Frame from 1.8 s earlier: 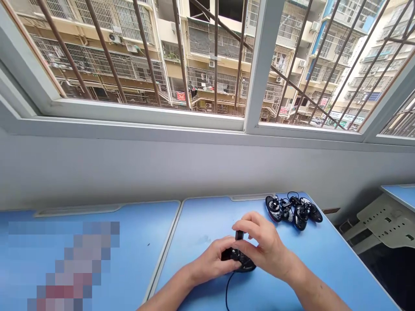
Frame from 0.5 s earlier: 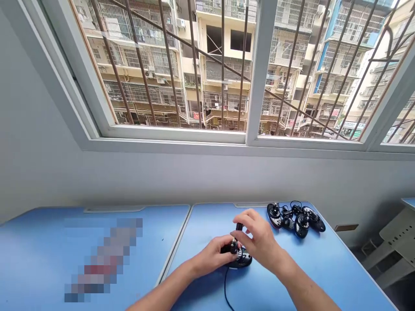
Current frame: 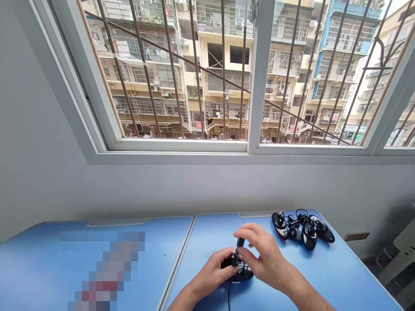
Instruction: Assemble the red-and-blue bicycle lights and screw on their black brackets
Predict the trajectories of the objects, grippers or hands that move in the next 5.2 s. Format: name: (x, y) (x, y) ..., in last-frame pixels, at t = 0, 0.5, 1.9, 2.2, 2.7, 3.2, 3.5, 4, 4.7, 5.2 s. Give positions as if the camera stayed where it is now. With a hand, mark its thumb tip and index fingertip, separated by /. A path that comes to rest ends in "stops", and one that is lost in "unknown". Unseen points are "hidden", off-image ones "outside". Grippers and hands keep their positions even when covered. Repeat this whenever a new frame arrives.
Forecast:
black-handled screwdriver: (241, 243) (240, 248) (240, 246) (241, 246) (238, 252) (241, 256) (239, 250) (240, 246) (243, 246) (256, 256)
right hand: (244, 248)/(234, 239) (245, 252)/(234, 245) (247, 249)/(234, 242) (242, 247)/(236, 245) (242, 253)/(231, 249) (248, 258)/(233, 254) (242, 250)/(230, 240) (241, 249)/(236, 242) (248, 249)/(237, 244) (263, 255)/(260, 260)

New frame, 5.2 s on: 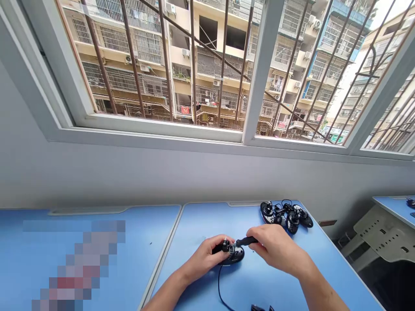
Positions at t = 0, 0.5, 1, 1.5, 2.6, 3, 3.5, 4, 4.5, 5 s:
black-handled screwdriver: (247, 241) (283, 251) (280, 256) stops
black ring clamp bracket: (226, 246) (227, 246) (226, 246) (225, 248) (225, 246) (227, 243) (234, 245) (238, 252) (237, 256) (237, 258)
left hand: (234, 251)/(235, 249) (232, 252)/(234, 248) (232, 254)/(233, 246) (231, 256)/(236, 249) (231, 252)/(236, 236) (231, 248)/(236, 234) (232, 253)/(239, 237) (232, 258)/(244, 243) (233, 260)/(245, 247) (232, 262)/(245, 251)
right hand: (254, 240)/(250, 245) (288, 258)/(287, 252) (281, 259)/(275, 253) (235, 249)/(226, 251) (233, 247)/(228, 244) (229, 248)/(229, 244) (231, 243)/(230, 246) (230, 254)/(228, 250) (231, 253)/(230, 252) (231, 258)/(228, 255)

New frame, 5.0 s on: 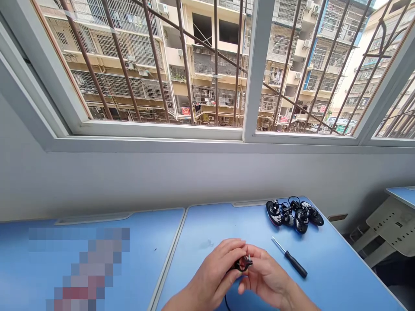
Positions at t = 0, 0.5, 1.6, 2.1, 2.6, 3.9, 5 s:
black ring clamp bracket: (244, 263) (245, 267) (244, 273) (241, 276) (242, 274) (242, 263) (244, 258)
left hand: (239, 268)/(251, 256) (236, 273)/(253, 258) (238, 270)/(255, 262) (236, 280)/(257, 270) (237, 281)/(250, 277) (237, 276)/(250, 268) (237, 261)/(251, 258)
right hand: (237, 264)/(234, 261) (237, 267)/(233, 261) (236, 269)/(231, 264) (233, 276)/(226, 272) (235, 273)/(233, 269) (237, 261)/(241, 265) (243, 249)/(237, 259)

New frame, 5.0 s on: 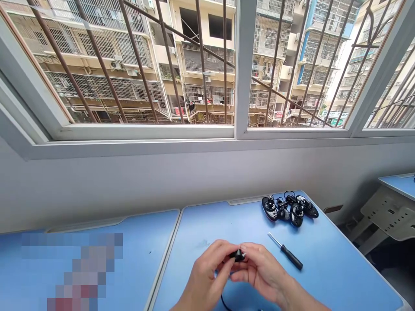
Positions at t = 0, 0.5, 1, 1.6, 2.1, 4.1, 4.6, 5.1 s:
black ring clamp bracket: (239, 256) (227, 250) (224, 242) (213, 233) (206, 229) hidden (197, 217) (197, 217)
left hand: (231, 259)/(245, 254) (224, 246)/(230, 240) (221, 240)/(225, 234) (213, 233)/(212, 228) (205, 228)/(203, 226) (192, 233)/(194, 228) (194, 230)/(196, 226) (228, 258)/(231, 241)
right hand: (237, 246)/(232, 257) (240, 257)/(237, 249) (266, 240)/(261, 238) (257, 238)/(259, 241) (211, 237)/(211, 225) unknown

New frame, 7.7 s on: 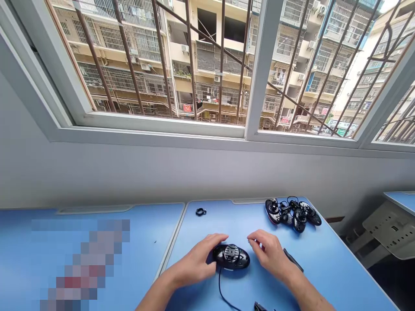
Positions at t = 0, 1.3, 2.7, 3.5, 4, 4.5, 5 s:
left hand: (210, 267)/(229, 240) (212, 267)/(231, 251) (228, 243)/(226, 255) (221, 263)/(231, 241) (227, 274)/(237, 251) (232, 277)/(235, 259) (237, 278)/(234, 262)
right hand: (252, 240)/(247, 245) (256, 236)/(250, 239) (244, 258)/(237, 245) (243, 266)/(237, 239) (238, 275)/(231, 250) (238, 273)/(232, 252) (238, 270)/(232, 252)

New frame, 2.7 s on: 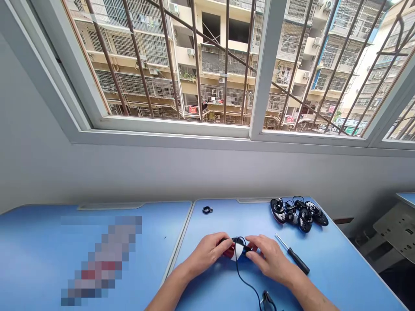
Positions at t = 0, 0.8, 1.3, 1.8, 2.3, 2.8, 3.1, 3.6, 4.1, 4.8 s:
red-and-blue bicycle light with black base and cable: (237, 249) (237, 249) (238, 256) (240, 259) (241, 258) (240, 247) (242, 249) (245, 248) (246, 249) (244, 251)
left hand: (233, 239)/(231, 252) (227, 259)/(236, 238) (232, 270)/(243, 248) (237, 273)/(240, 256) (243, 274)/(239, 258) (237, 265)/(242, 244) (240, 273)/(245, 241) (252, 268)/(250, 244) (236, 265)/(246, 247) (241, 266)/(243, 242)
right hand: (249, 255)/(242, 242) (248, 263)/(242, 237) (244, 271)/(237, 247) (243, 269)/(238, 249) (243, 267)/(238, 249) (245, 261)/(243, 232) (245, 264)/(243, 238) (245, 267)/(243, 233) (248, 269)/(240, 234) (244, 272)/(239, 240)

